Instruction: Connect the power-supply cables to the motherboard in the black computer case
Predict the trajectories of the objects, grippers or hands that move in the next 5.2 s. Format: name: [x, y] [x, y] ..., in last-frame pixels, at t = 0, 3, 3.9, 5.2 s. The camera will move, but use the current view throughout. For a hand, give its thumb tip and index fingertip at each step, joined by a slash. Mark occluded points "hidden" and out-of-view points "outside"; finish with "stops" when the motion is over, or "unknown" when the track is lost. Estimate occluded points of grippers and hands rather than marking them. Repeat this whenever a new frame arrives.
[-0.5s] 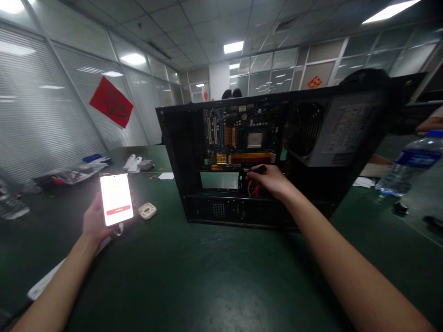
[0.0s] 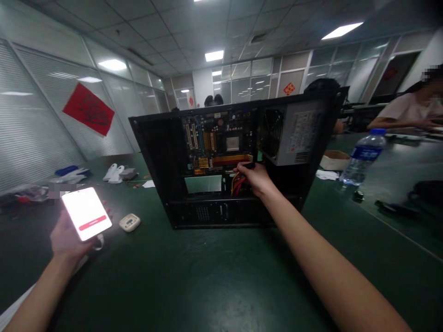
smartphone in a green case: hidden hidden [117, 216] [117, 205]
bundle of red, yellow and black power-supply cables: [239, 181] [234, 187] [227, 186] [231, 182]
right hand: [235, 166]/[239, 165] [226, 179]/[225, 178] [223, 193]/[221, 191] [227, 187]/[224, 186]

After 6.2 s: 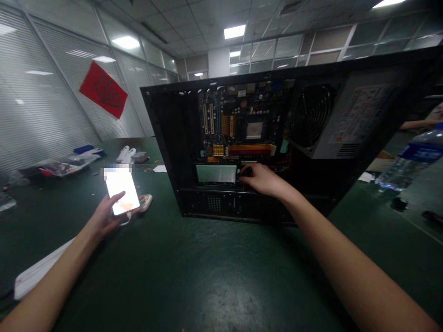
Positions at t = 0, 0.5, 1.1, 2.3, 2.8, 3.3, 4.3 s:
smartphone in a green case: [122, 191] [125, 192] [118, 193] hidden [122, 210] stops
left hand: [129, 197]/[127, 186] [121, 192]/[129, 184] [110, 187]/[123, 184] unknown

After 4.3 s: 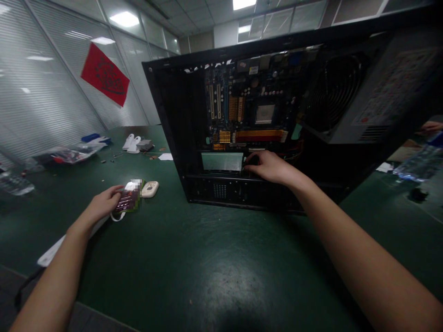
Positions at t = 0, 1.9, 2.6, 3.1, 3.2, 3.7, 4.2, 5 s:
left hand: [120, 191]/[121, 188] [127, 183]/[127, 181] [136, 180]/[133, 181] [134, 179]/[128, 178] [132, 178]/[125, 177] [130, 176]/[125, 177] [210, 183]/[218, 180] [252, 156]/[247, 161]
right hand: [246, 167]/[243, 164] [246, 167]/[244, 165] [256, 149]/[258, 145] [249, 156]/[256, 149] [249, 155]/[255, 147] [248, 153]/[254, 146] [249, 152]/[253, 145] [259, 148]/[259, 157]

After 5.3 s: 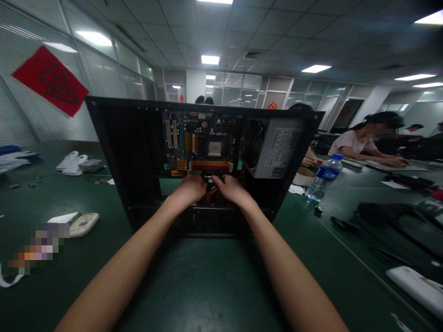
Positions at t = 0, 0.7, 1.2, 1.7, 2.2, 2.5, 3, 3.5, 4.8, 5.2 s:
left hand: [206, 185]/[203, 189] [206, 184]/[202, 190] [206, 183]/[201, 187] [207, 182]/[202, 185] [222, 190]/[215, 196] [211, 189]/[209, 196] [211, 190]/[208, 198] [209, 190]/[207, 198] [210, 189]/[206, 197] [214, 189]/[208, 195]
right hand: [212, 177]/[215, 185] [212, 176]/[214, 182] [212, 176]/[215, 182] [211, 177]/[215, 181] [218, 169]/[219, 172] [224, 168]/[222, 169] [223, 183]/[215, 179] [222, 182]/[212, 180] [223, 180]/[218, 178] [222, 182]/[221, 183]

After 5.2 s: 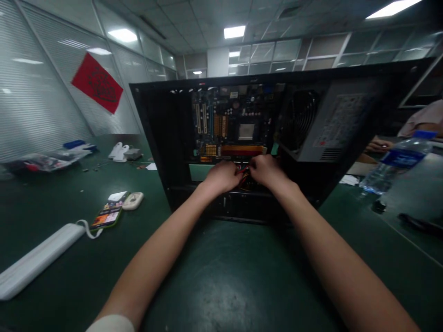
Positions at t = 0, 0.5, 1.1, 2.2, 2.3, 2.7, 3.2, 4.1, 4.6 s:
left hand: [244, 173]/[238, 179] [210, 230]/[214, 230] [104, 180]/[109, 181] [109, 196]/[104, 197] [109, 196]/[103, 197] [110, 200]/[102, 200] [107, 195]/[103, 199] [113, 197]/[109, 198] [118, 195]/[115, 194]

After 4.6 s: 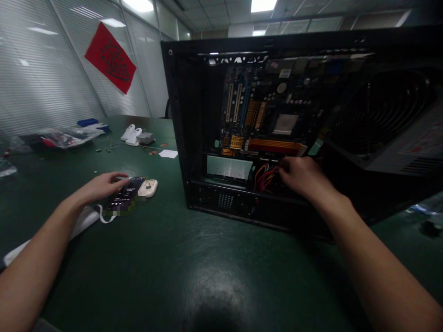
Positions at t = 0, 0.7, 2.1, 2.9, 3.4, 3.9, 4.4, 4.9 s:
bundle of red, yellow and black power-supply cables: [266, 177] [266, 175] [268, 171] [273, 181] [268, 179] [273, 174] [278, 176] [319, 175]
left hand: [131, 180]/[127, 178] [140, 178]/[140, 176] [269, 157]/[259, 153] [275, 185]/[268, 187] [262, 167]/[268, 171] [277, 173]/[273, 179] [286, 176]/[266, 179] [314, 159]/[300, 157]
right hand: [281, 168]/[278, 169] [281, 164]/[278, 167] [285, 160]/[280, 163] [274, 189]/[267, 190] [273, 188]/[274, 187] [274, 177]/[274, 179] [274, 150]/[278, 165] [310, 174]/[293, 177]

